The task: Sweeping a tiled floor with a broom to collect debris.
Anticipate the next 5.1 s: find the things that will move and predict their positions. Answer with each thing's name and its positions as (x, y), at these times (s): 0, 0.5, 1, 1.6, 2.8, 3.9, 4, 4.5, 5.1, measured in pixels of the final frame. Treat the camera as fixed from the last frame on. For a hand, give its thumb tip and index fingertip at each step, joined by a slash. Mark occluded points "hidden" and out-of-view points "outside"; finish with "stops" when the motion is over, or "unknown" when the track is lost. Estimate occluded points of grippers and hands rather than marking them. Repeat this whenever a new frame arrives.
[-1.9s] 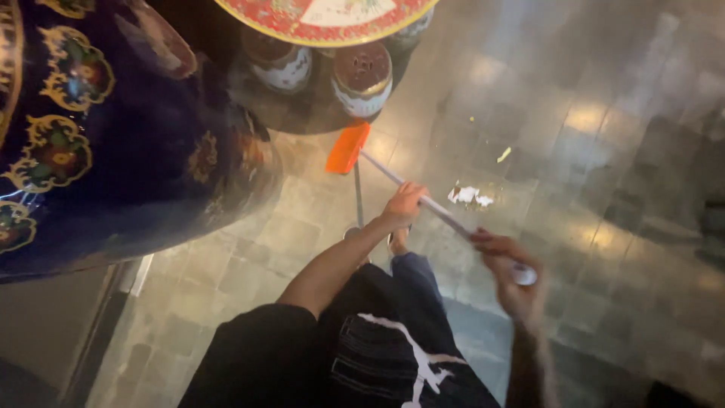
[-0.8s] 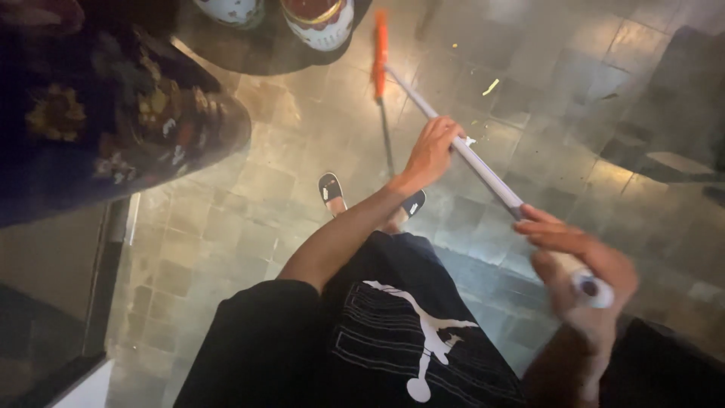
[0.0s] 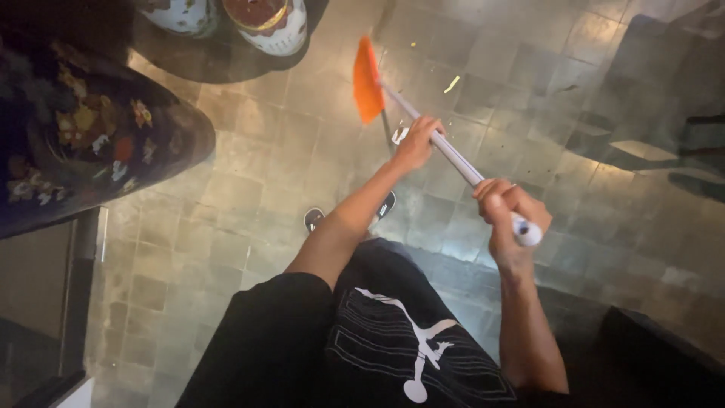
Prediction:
broom with orange head and pale blue handle: (433, 134) (418, 151) (439, 171) (453, 173) (415, 142) (378, 185) (378, 202) (368, 236) (376, 162)
left hand: (433, 142)/(441, 132) (417, 158)/(422, 145) (432, 175)/(442, 166) (455, 170)/(449, 165) (428, 175)/(440, 148) (351, 175)/(354, 168) (347, 194)/(351, 182) (340, 217)/(327, 222) (371, 80)/(350, 91)
right hand: (496, 195)/(500, 217) (543, 242)/(534, 257) (527, 200)/(530, 229) (554, 303)/(552, 320) (403, 163)/(431, 142) (395, 184)/(387, 188) (397, 200)/(391, 204) (383, 230)/(380, 234) (383, 162)/(376, 160)

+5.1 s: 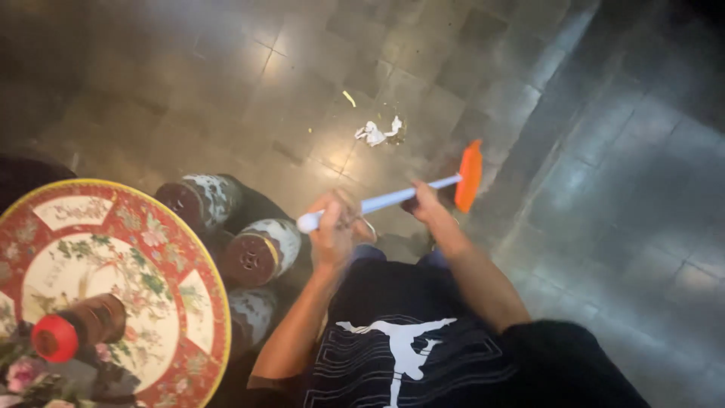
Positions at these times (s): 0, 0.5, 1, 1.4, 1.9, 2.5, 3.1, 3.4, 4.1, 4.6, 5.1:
broom with orange head and pale blue handle: (408, 194) (285, 127) (360, 149) (292, 118) (334, 112) (365, 43) outside outside (388, 8) outside outside
crumpled white tissue wad: (372, 134) (306, 84) stops
small twisted white tissue strip: (394, 127) (300, 71) (290, 68) stops
left hand: (335, 207)/(340, 224) (201, 208)/(205, 216) (256, 164)/(263, 167) (236, 168)/(233, 174) (220, 159)/(228, 166) (334, 40)/(332, 57) outside outside outside outside outside
right hand: (411, 178)/(407, 184) (298, 125)/(301, 133) (376, 145)/(375, 150) (305, 117)/(309, 124) (354, 108)/(356, 116) (363, 60)/(365, 68) (429, 22)/(433, 29) (411, 16)/(417, 21) (388, 43)/(392, 48) (287, 38)/(290, 41) (281, 30)/(285, 37)

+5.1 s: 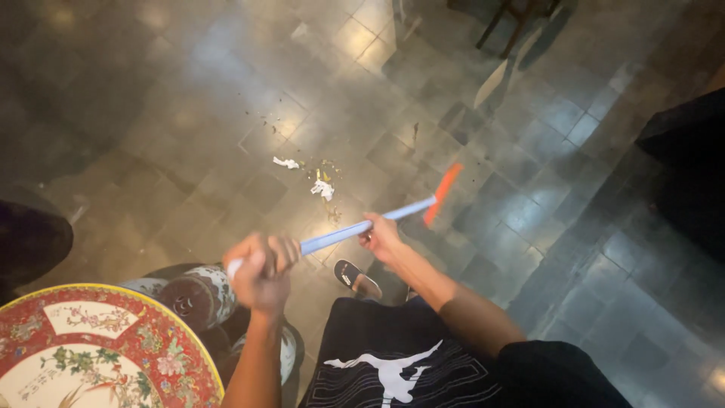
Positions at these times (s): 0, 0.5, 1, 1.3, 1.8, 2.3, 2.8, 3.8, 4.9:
broom with orange head and pale blue handle: (372, 223) (303, 222) (329, 218) (391, 214) (394, 203) (488, 211) (454, 185) (445, 155) (309, 130)
left hand: (257, 256)/(263, 272) (257, 243)/(253, 261) (225, 296)/(224, 299) (305, 219)/(306, 228) (399, 272)/(384, 275) (463, 206)/(454, 215) (539, 236)/(522, 234) (456, 176)/(448, 184) (270, 96)/(267, 113)
right hand: (366, 212)/(367, 218) (302, 215)/(309, 220) (326, 209)/(329, 215) (391, 203)/(389, 208) (383, 194)/(383, 202) (475, 198)/(473, 207) (418, 178)/(420, 184) (422, 162)/(427, 164) (311, 146)/(314, 150)

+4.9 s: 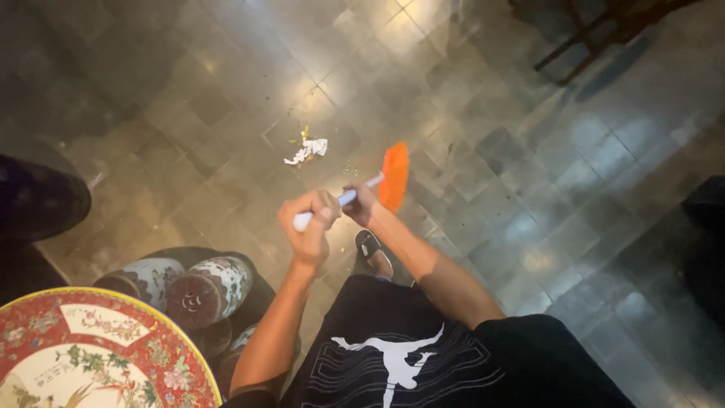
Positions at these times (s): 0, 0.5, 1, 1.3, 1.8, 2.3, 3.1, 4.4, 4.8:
broom with orange head and pale blue handle: (353, 194) (376, 155) (494, 114) (464, 67) (502, 4) (471, 10) outside outside outside
left hand: (328, 209)/(321, 221) (392, 227)/(372, 237) (457, 102)/(463, 106) (475, 46)/(473, 60) (543, 4)/(532, 19) outside outside outside outside
right hand: (347, 184)/(350, 190) (357, 150)/(361, 154) (473, 125)/(476, 130) (432, 90)/(433, 95) (455, 42)/(460, 47) (445, 42)/(453, 44) outside outside outside

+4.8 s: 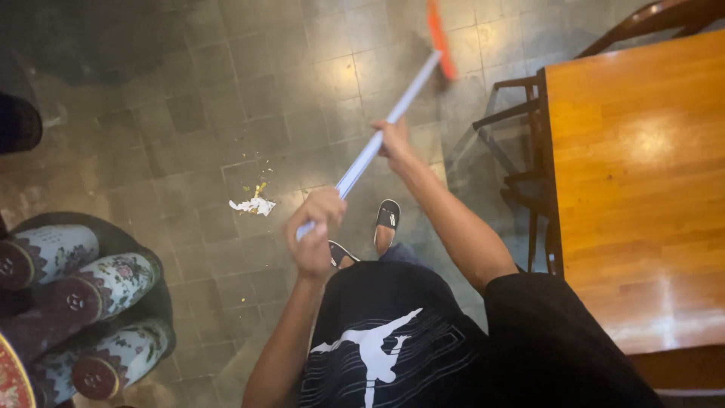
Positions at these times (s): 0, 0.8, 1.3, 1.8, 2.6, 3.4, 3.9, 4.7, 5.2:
broom with orange head and pale blue handle: (381, 136) (292, 159) (291, 209) (239, 254) (216, 361) outside (239, 351) (158, 238) (238, 233)
left hand: (325, 227)/(325, 227) (276, 274)/(274, 271) (215, 280)/(225, 282) (241, 376)/(239, 377) (190, 372)/(200, 373) (220, 371)/(213, 370) (268, 318)/(254, 318) (197, 207)/(184, 213) (280, 203)/(269, 205)
right hand: (375, 123)/(384, 120) (287, 154)/(294, 151) (302, 193)/(302, 196) (255, 216)/(262, 219) (232, 331)/(230, 324) outside (201, 354)/(207, 348) (86, 182)/(103, 165) (171, 219)/(177, 210)

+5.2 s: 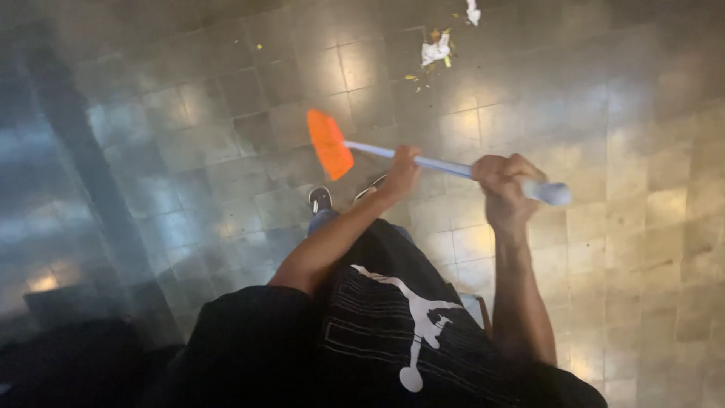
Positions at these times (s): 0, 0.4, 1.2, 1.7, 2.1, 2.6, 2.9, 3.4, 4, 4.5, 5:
broom with orange head and pale blue handle: (415, 160) (502, 131) (257, 100) (355, 53) (242, 45) (314, 44) (340, 22) (263, 22) (480, 0) (412, 36) (552, 10)
left hand: (419, 165)/(419, 155) (501, 136)/(501, 126) (276, 109)/(279, 96) (377, 75)/(381, 62) (271, 65)/(275, 50) (346, 66)/(351, 56) (370, 52)/(378, 40) (283, 50)/(287, 27) (469, 42)/(482, 34) (407, 64)/(413, 56) (541, 41)/(540, 40)
right hand: (495, 178)/(506, 188) (621, 183)/(622, 178) (316, 103)/(311, 112) (424, 62)/(428, 77) (318, 51)/(314, 54) (331, 59)/(336, 68) (378, 43)/(384, 55) (324, 30)/(323, 36) (552, 21)/(548, 33) (536, 30)/(527, 42) (625, 36)/(625, 42)

